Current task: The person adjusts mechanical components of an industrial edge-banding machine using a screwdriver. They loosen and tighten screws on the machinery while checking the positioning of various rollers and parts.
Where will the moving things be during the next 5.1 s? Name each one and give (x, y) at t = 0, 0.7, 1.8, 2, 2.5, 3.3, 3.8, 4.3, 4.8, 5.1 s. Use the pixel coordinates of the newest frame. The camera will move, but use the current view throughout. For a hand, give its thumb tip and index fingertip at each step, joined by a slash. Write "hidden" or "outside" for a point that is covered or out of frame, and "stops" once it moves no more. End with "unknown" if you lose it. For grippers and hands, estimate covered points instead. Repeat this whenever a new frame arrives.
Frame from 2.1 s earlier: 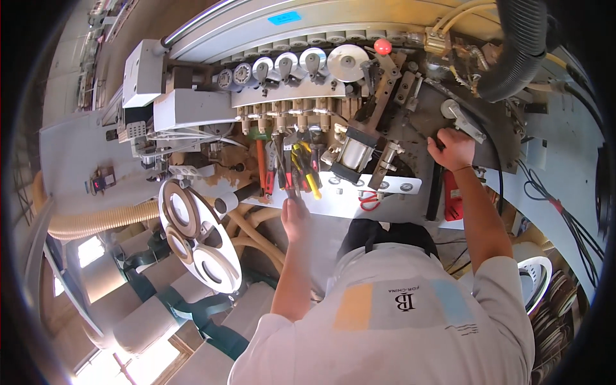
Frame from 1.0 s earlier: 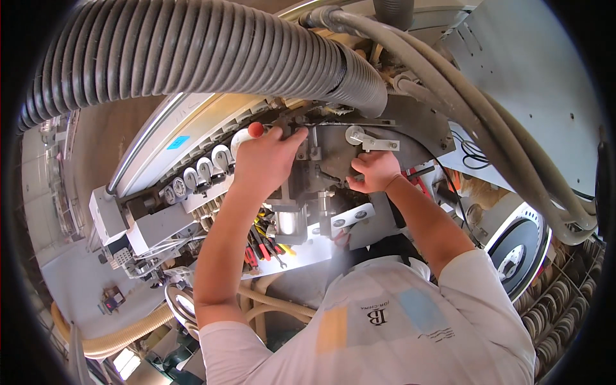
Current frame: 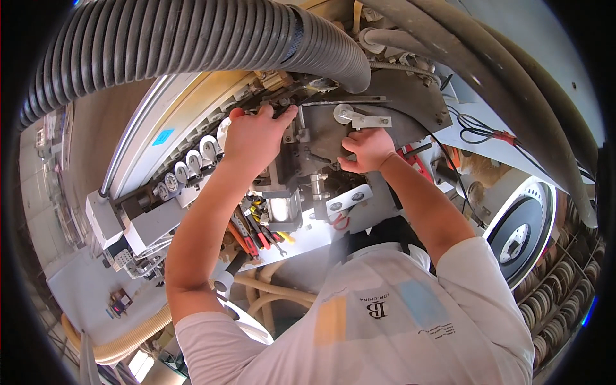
left hand: (271, 128)/(293, 108) (266, 129)/(290, 108) (273, 128)/(294, 106) (273, 132)/(295, 110) (292, 124)/(308, 104) (264, 131)/(284, 109) (268, 132)/(300, 108) (262, 129)/(292, 110) (278, 137)/(285, 113) (286, 132)/(287, 112)

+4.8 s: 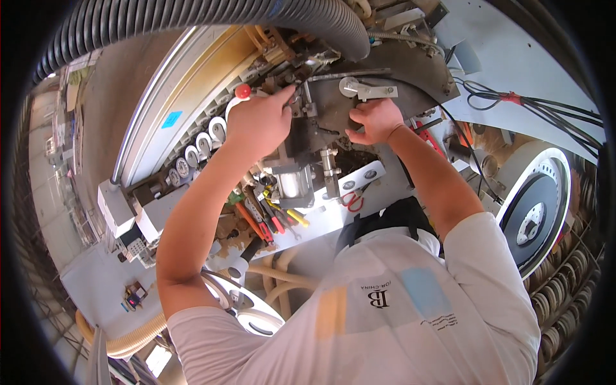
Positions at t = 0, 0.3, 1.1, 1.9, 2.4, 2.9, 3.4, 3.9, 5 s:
long screwdriver with red and black handle: (292, 89) (298, 92) hidden hidden hidden hidden hidden hidden (288, 102)
left hand: (284, 111)/(291, 89) (292, 106)/(293, 88) (321, 96)/(317, 89) (304, 101)/(300, 76) (311, 93)/(308, 84) (307, 96)/(305, 94) (283, 101)/(289, 86) (289, 103)/(297, 81) (278, 134)/(286, 100)

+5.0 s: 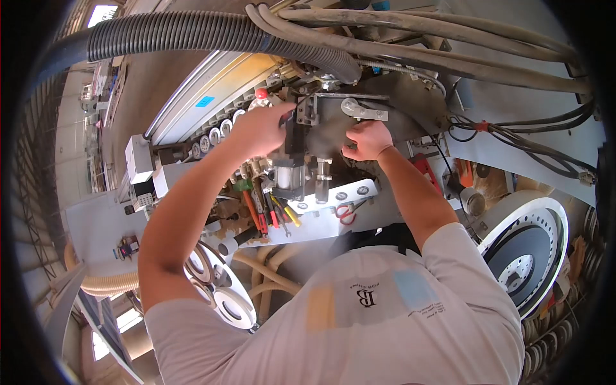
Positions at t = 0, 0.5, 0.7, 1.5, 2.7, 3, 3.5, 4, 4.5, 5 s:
long screwdriver with red and black handle: (292, 110) (314, 188) (324, 213) (330, 216) (323, 213) (322, 217) (336, 229) (330, 237) (364, 227) (393, 246)
shorter screwdriver with black and red grip: hidden hidden hidden hidden (276, 212) (276, 212) (276, 212) (276, 212) (276, 212) (291, 211)
left hand: (278, 132)/(292, 108) (310, 226)/(312, 215) (315, 246)/(327, 237) (320, 252)/(317, 237) (320, 248)/(319, 238) (321, 248)/(320, 237) (328, 256)/(323, 241) (326, 266)/(319, 252) (283, 220)/(285, 217) (294, 211)/(293, 211)
right hand: (344, 146)/(359, 142) (348, 135)/(349, 139) (336, 187)/(326, 162) (329, 201)/(329, 171) (363, 173)/(368, 181) (362, 171)/(368, 179) (329, 201)/(325, 192) (342, 212)/(337, 185) (351, 238)/(356, 239) (379, 253)/(386, 257)

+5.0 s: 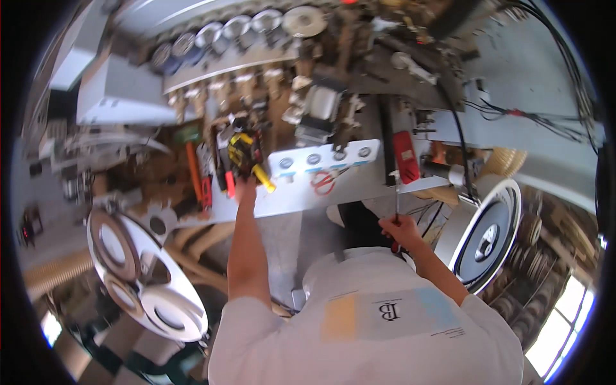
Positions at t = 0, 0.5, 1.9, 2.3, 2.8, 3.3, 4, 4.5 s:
long screwdriver with red and black handle: (397, 214) (382, 206) (400, 194) (401, 190) (399, 183) (396, 182) (401, 186) (401, 184)
shorter screwdriver with black and red grip: (244, 173) (273, 182) (390, 27) (397, 40) (396, 34) (395, 29) (398, 31) hidden
left hand: (252, 174)/(245, 175) (282, 194)/(270, 170) (401, 34)/(388, 26) (400, 43)/(388, 41) (398, 29)/(383, 23) (399, 34)/(387, 26) (400, 40)/(388, 34) (399, 39)/(384, 33)
right hand: (382, 222)/(386, 227) (371, 208)/(375, 216) (390, 198)/(391, 207) (391, 193)/(390, 201) (390, 187)/(390, 195) (387, 185)/(388, 194) (391, 188)/(391, 197) (392, 187)/(393, 195)

